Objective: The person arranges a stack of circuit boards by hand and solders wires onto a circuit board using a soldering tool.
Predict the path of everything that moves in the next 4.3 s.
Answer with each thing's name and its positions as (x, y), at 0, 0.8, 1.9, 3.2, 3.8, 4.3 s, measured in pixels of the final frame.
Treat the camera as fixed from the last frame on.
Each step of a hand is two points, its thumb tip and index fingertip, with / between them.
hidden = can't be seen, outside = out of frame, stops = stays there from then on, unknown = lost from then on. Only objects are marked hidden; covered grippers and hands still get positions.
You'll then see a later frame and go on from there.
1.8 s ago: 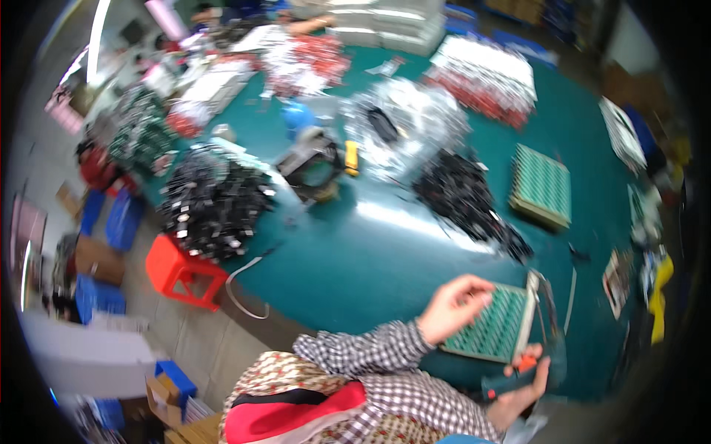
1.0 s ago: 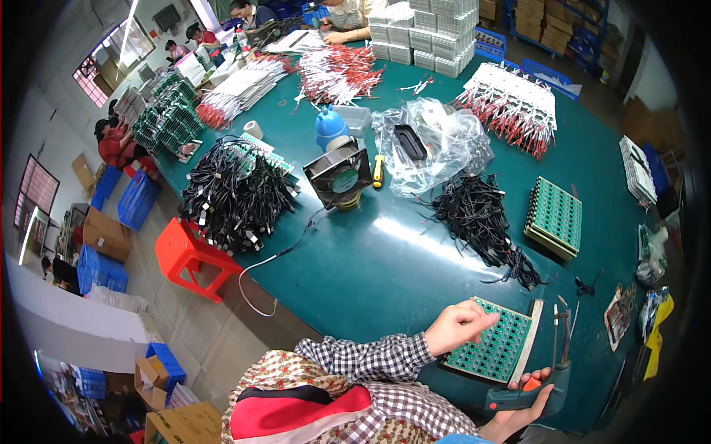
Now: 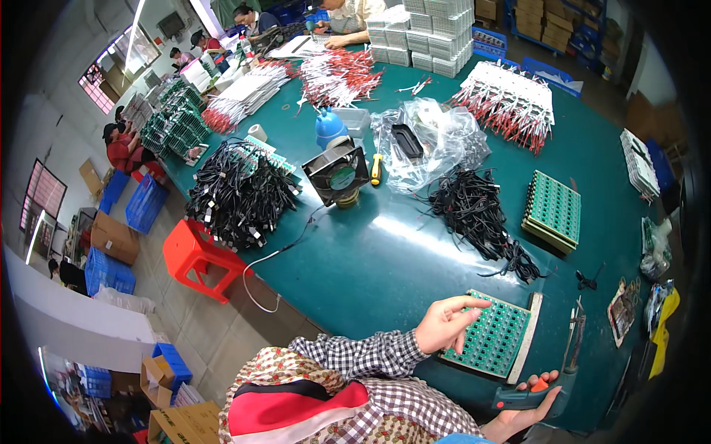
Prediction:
teal soldering gun with orange trigger: (562, 385) (557, 392) (562, 398) (554, 327) (544, 333) (535, 349)
black USB cable: hidden hidden (530, 269) (460, 343) (448, 347) (461, 338)
left hand: (477, 315)/(485, 313) (449, 320)/(443, 322) (529, 276)/(534, 265) (507, 314)/(500, 311) (493, 340)/(492, 340) (483, 345)/(484, 340)
right hand: (559, 384)/(556, 372) (555, 392)/(549, 378) (559, 398)/(554, 385) (513, 321)/(538, 308) (511, 334)/(528, 320) (500, 342)/(521, 330)

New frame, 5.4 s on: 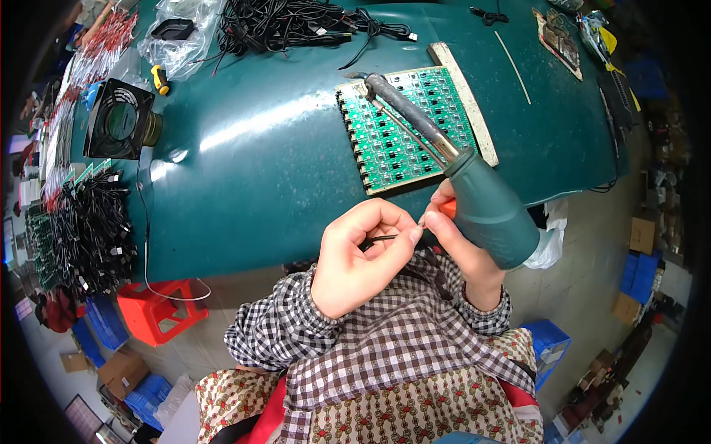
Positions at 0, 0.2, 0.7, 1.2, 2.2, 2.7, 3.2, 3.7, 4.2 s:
teal soldering gun with orange trigger: (483, 200) (476, 187) (467, 222) (469, 235) (521, 237) (526, 227) (538, 209) (541, 228) (541, 232)
black USB cable: (378, 239) (376, 249) (351, 255) (355, 264) (352, 198) (349, 182) (377, 182) (352, 188) (355, 186)
left hand: (414, 235)/(408, 231) (407, 250)/(402, 242) (378, 250)/(373, 246) (386, 256)/(383, 249) (377, 191)/(370, 189) (376, 182)/(368, 180) (387, 185)/(381, 180) (377, 188)/(372, 183) (380, 184)/(372, 181)
right hand: (427, 219)/(441, 181) (428, 228)/(435, 188) (410, 238)/(427, 207) (403, 258)/(427, 223) (509, 260)/(486, 227) (516, 251)/(492, 218) (535, 218)/(517, 201) (533, 249)/(508, 208) (539, 260)/(510, 223)

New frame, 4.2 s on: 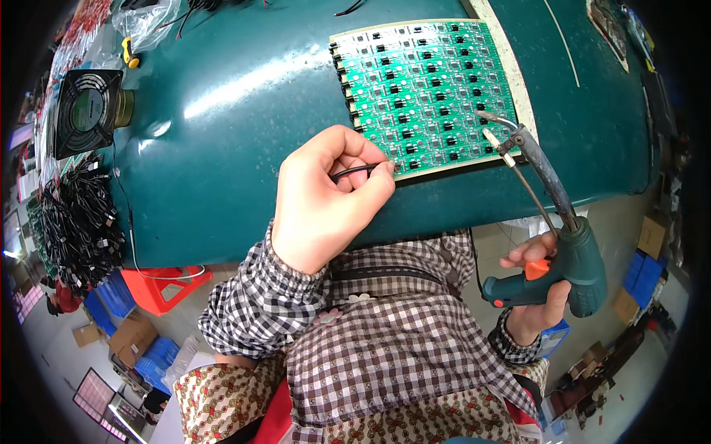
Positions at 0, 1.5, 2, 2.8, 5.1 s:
teal soldering gun with orange trigger: (577, 255) (561, 268) (559, 273) (541, 277) (533, 286)
right hand: (567, 291)/(542, 231) (542, 306)/(527, 244) (539, 312)/(519, 253) (516, 312)/(501, 254) (480, 321)/(488, 287)

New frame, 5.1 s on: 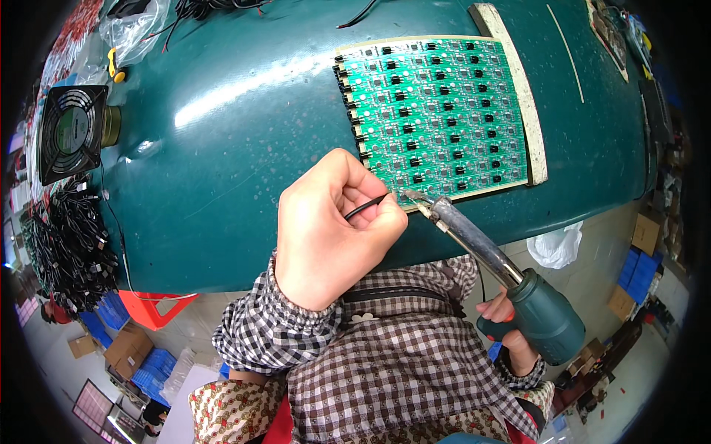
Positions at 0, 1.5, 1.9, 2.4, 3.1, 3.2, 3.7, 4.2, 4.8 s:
teal soldering gun with orange trigger: (538, 306) (595, 275) hidden (661, 205) (566, 288) (563, 286) stops
black USB cable: (364, 206) (357, 205) (334, 216) (352, 198) (367, 203) (368, 203) stops
left hand: (390, 198)/(372, 194) (380, 198)/(363, 200) (361, 205)/(344, 207) (379, 195)/(366, 192) (393, 197)/(382, 191) (394, 198)/(383, 192) (396, 198)/(384, 195) stops
right hand: (487, 343)/(494, 309) (583, 304)/(559, 247) unknown

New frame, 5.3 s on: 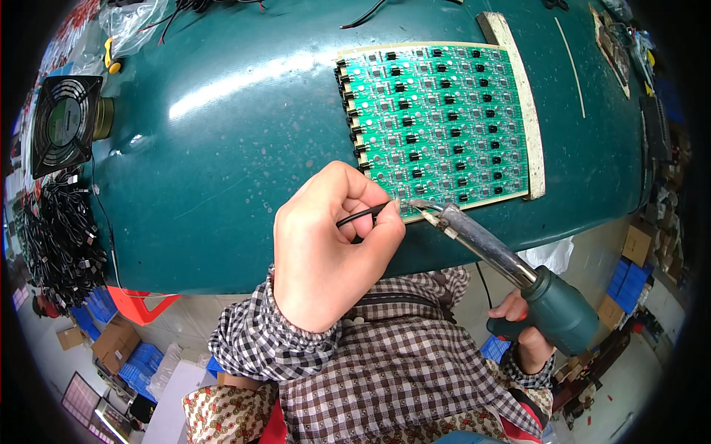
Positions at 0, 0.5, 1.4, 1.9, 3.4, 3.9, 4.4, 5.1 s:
teal soldering gun with orange trigger: (551, 301) (551, 301) (551, 303) (558, 298) (544, 300) (549, 301) (563, 283) (579, 235)
right hand: (509, 341)/(514, 294) (511, 338)/(509, 301) (508, 341)/(506, 302) (528, 340)/(510, 300) (502, 338)/(503, 308) (500, 342)/(505, 303) (540, 322)/(520, 272) (575, 268)/(533, 222)

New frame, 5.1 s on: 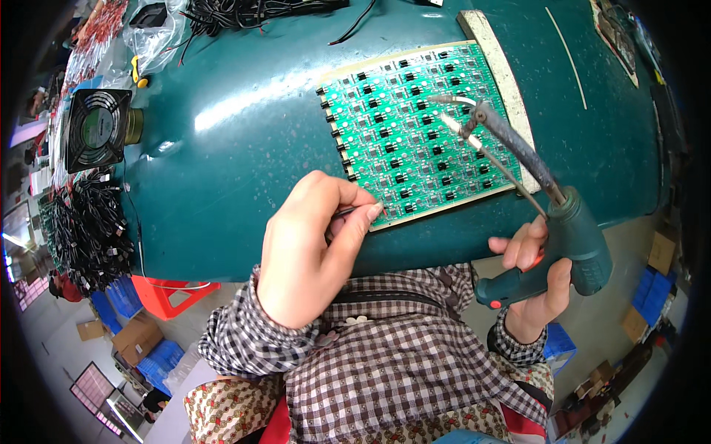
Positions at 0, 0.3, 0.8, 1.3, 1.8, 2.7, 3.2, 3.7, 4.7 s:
teal soldering gun with orange trigger: (573, 229) (574, 202) (526, 219) (606, 226) (630, 137) (637, 116) stops
black USB cable: (347, 211) (367, 217) (333, 213) (276, 225) stops
green circuit board panel: (419, 132) (417, 134) (409, 125) (364, 130) (364, 130) (378, 134) (379, 140) (382, 139) (387, 142)
left hand: (369, 214)/(363, 208) (366, 215)/(363, 206) (356, 203)/(347, 198) (139, 384)/(161, 398) unknown
right hand: (570, 265)/(528, 218) (575, 238)/(532, 181) (550, 247)/(508, 199) (599, 227)/(572, 192) (641, 131)/(625, 120) (507, 129)/(522, 111) (446, 132)/(455, 101) (447, 159)/(468, 134) (443, 200)/(448, 145)

